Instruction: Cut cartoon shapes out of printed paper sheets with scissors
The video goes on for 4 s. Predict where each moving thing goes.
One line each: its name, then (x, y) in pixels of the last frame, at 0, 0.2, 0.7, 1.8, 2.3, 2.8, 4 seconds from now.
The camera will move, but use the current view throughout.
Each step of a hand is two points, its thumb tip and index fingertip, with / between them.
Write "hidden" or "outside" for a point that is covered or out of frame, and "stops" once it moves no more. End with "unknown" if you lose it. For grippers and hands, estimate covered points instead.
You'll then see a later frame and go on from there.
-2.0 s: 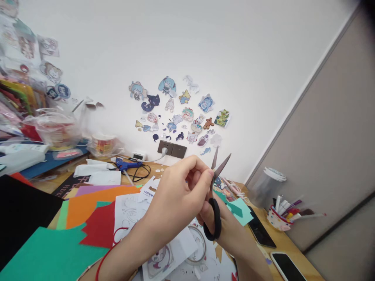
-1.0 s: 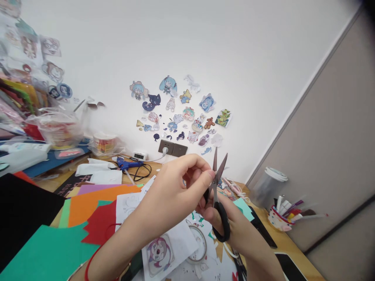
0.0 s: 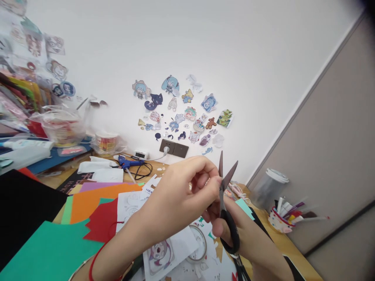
small black-handled scissors: (223, 201) (223, 203) (224, 205) (253, 209) (266, 247) (261, 235) (191, 220)
white sheet with pink cartoon print: (170, 251) (170, 251) (170, 251) (170, 251) (170, 251) (170, 251) (156, 230)
cut-up white paper with barcode: (152, 185) (152, 185) (152, 185) (152, 185) (152, 185) (152, 185) (151, 164)
left hand: (215, 180)/(215, 188) (212, 183)/(213, 190) (213, 184)/(211, 192) (210, 189)/(208, 201) (197, 179)/(194, 184) (172, 234)/(173, 221) (155, 172)/(154, 172)
right hand: (214, 224)/(208, 217) (216, 227)/(210, 218) (220, 236)/(220, 223) (233, 203)/(245, 206) (263, 248)/(264, 248) (251, 234)/(255, 240) (182, 230)/(191, 219)

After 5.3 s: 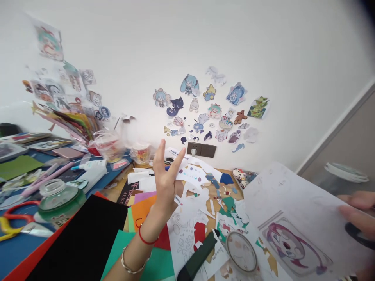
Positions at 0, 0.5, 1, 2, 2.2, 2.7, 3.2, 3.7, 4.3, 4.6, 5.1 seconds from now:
small black-handled scissors: hidden hidden hidden (307, 183) (296, 178) (320, 189) (325, 193) (335, 195) (325, 195) stops
white sheet with pink cartoon print: hidden hidden hidden (239, 192) (234, 190) (259, 169) (260, 165) (261, 165) (249, 170) (248, 168) (249, 172)
cut-up white paper with barcode: (193, 172) (205, 188) (237, 249) (259, 266) stops
left hand: (174, 170)/(188, 150) (187, 177)/(197, 157) (217, 227)/(219, 213) (206, 185)/(200, 161) (199, 170)/(191, 159) (221, 187)/(219, 192) (204, 176)/(204, 190) (200, 175)/(200, 190) (204, 177)/(203, 200) stops

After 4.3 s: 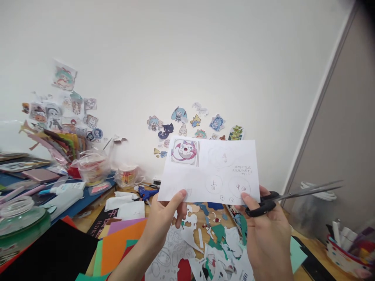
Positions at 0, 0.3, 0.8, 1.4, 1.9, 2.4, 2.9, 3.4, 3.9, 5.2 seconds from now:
small black-handled scissors: (281, 198) (281, 198) (281, 198) (280, 198) (280, 198) (280, 198) (277, 199) (254, 203) (256, 204) (248, 210)
white sheet with pink cartoon print: (211, 170) (211, 170) (212, 173) (212, 174) (212, 174) (212, 173) (208, 171) (186, 177) (182, 180) (186, 182)
left hand: (184, 189)/(183, 214) (185, 189)/(184, 212) (186, 190)/(185, 213) (188, 191)/(185, 215) (188, 191)/(185, 214) (190, 192)/(187, 213) (194, 195)/(191, 206) (193, 197)/(194, 225) (196, 201)/(194, 229) (199, 210)/(193, 237)
right hand: (245, 191)/(255, 187) (245, 191)/(254, 186) (245, 190)/(254, 186) (244, 190)/(254, 188) (243, 190)/(254, 189) (243, 191)/(254, 190) (239, 191)/(251, 191) (222, 195)/(231, 194) (223, 198)/(231, 197) (243, 214)/(227, 221)

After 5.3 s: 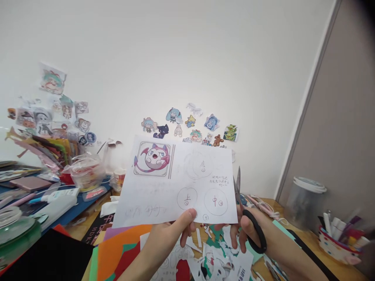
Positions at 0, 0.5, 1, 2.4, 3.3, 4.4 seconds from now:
small black-handled scissors: (242, 207) (240, 208) (241, 209) (240, 208) (246, 214) (237, 193)
white sheet with pink cartoon print: (180, 183) (180, 184) (180, 187) (179, 189) (193, 182) (189, 172)
left hand: (194, 211)/(187, 238) (194, 211)/(190, 237) (197, 210)/(192, 240) (198, 207)/(192, 240) (196, 217)/(193, 231) (166, 185)/(163, 219)
right hand: (237, 215)/(222, 222) (237, 215)/(224, 237) (235, 213)/(224, 234) (229, 209)/(225, 227) (232, 202)/(230, 228) (237, 202)/(234, 209)

